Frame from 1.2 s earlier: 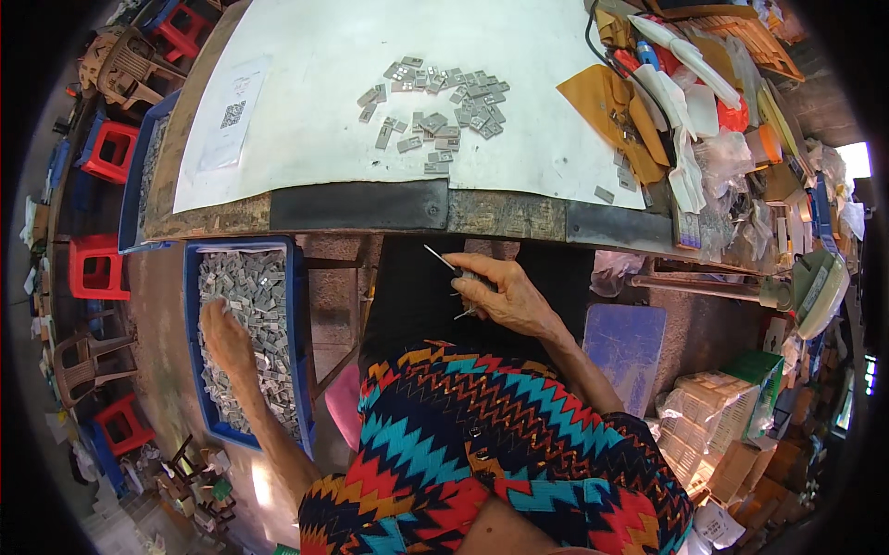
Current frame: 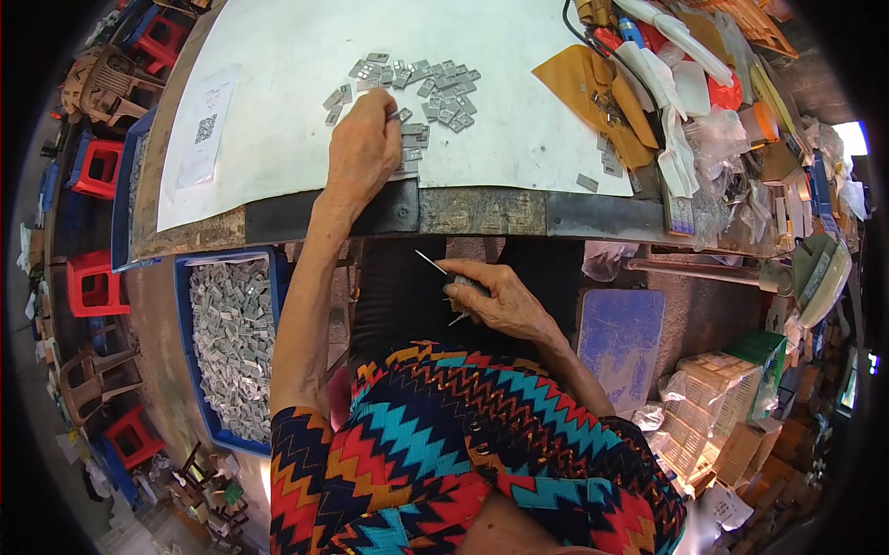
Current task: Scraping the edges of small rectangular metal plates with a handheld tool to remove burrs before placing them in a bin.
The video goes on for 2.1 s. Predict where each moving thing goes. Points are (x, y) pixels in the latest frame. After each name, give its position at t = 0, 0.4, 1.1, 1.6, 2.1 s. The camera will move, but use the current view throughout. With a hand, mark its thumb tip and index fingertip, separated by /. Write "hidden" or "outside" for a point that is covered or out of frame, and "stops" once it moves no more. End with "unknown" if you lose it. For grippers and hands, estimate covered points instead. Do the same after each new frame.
thin metal scraping tool: (450, 276) (461, 255) (463, 245) stops
small rectangular metal plate: hidden hidden (424, 195) (441, 223) (439, 220)
left hand: (392, 123)/(394, 114) (394, 155)/(394, 141) (411, 192)/(424, 182) (427, 214)/(451, 213) (438, 228)/(448, 226)
right hand: (450, 290)/(438, 267) (463, 271)/(450, 247) (461, 263)/(450, 230) (465, 260)/(454, 231) (465, 256)/(452, 236)

